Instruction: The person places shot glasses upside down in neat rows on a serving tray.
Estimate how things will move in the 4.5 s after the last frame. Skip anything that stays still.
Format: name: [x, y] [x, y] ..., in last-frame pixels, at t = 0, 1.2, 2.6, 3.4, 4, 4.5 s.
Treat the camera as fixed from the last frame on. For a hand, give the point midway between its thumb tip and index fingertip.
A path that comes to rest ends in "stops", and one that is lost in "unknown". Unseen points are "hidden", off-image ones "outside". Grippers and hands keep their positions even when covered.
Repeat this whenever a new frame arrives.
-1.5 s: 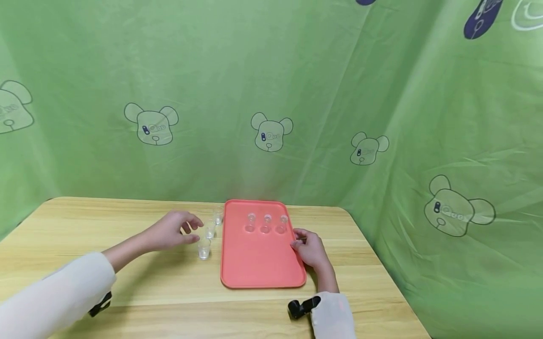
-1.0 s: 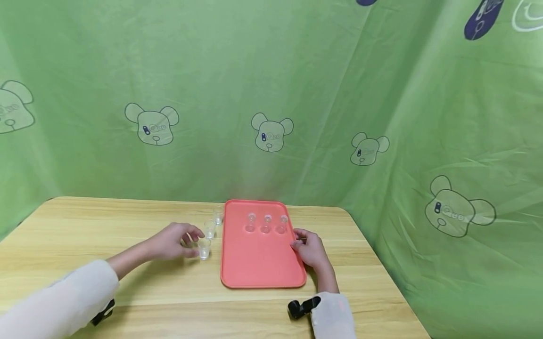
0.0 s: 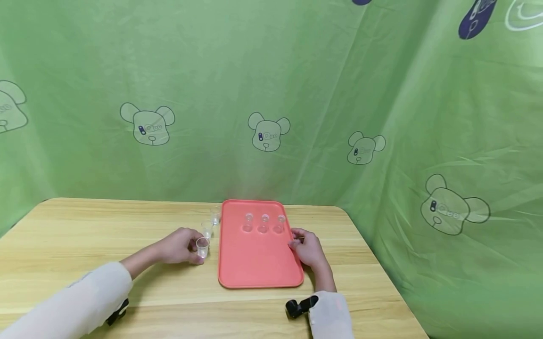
clear shot glass: [203, 248] [214, 244] [251, 224] [266, 228] [272, 231] [276, 234]
left hand: [219, 254] [231, 249] [270, 228] [279, 233] [285, 224] [293, 225]

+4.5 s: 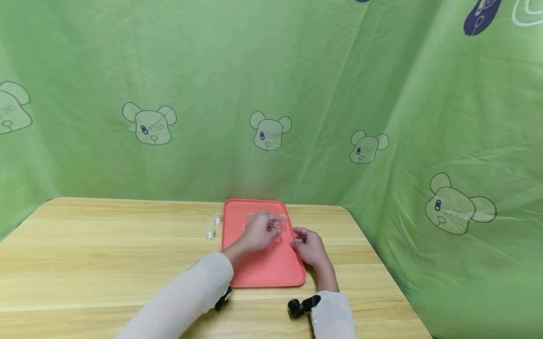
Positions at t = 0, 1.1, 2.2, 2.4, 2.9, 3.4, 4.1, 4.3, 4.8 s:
left hand: [295, 225] [300, 229] [267, 218] [257, 217] [237, 217] [227, 222] [226, 232] stops

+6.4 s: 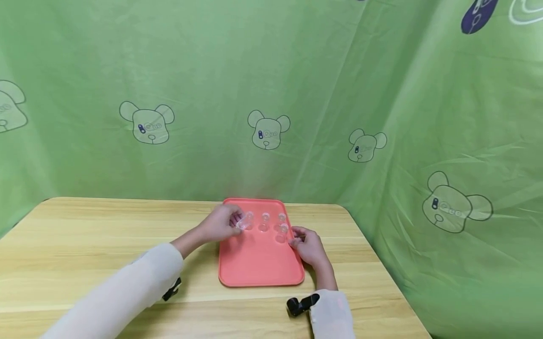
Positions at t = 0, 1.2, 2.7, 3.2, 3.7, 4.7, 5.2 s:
clear shot glass: [238, 222] [257, 222] [266, 232] stops
left hand: [256, 225] [271, 221] [284, 227] [286, 228] [285, 226] [243, 207] [235, 206]

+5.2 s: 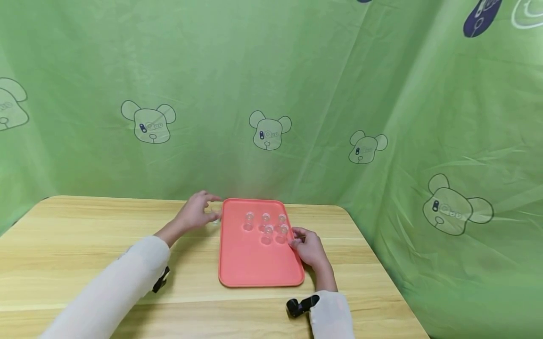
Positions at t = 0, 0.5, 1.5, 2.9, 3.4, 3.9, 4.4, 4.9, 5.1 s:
clear shot glass: [216, 216] [215, 214] [215, 214] [214, 212] [221, 217] [231, 220] [244, 223] [246, 224] [248, 227]
left hand: [235, 206] [233, 211] [232, 217] [232, 215] [240, 218] [248, 220] [256, 223] [261, 221] [263, 221]

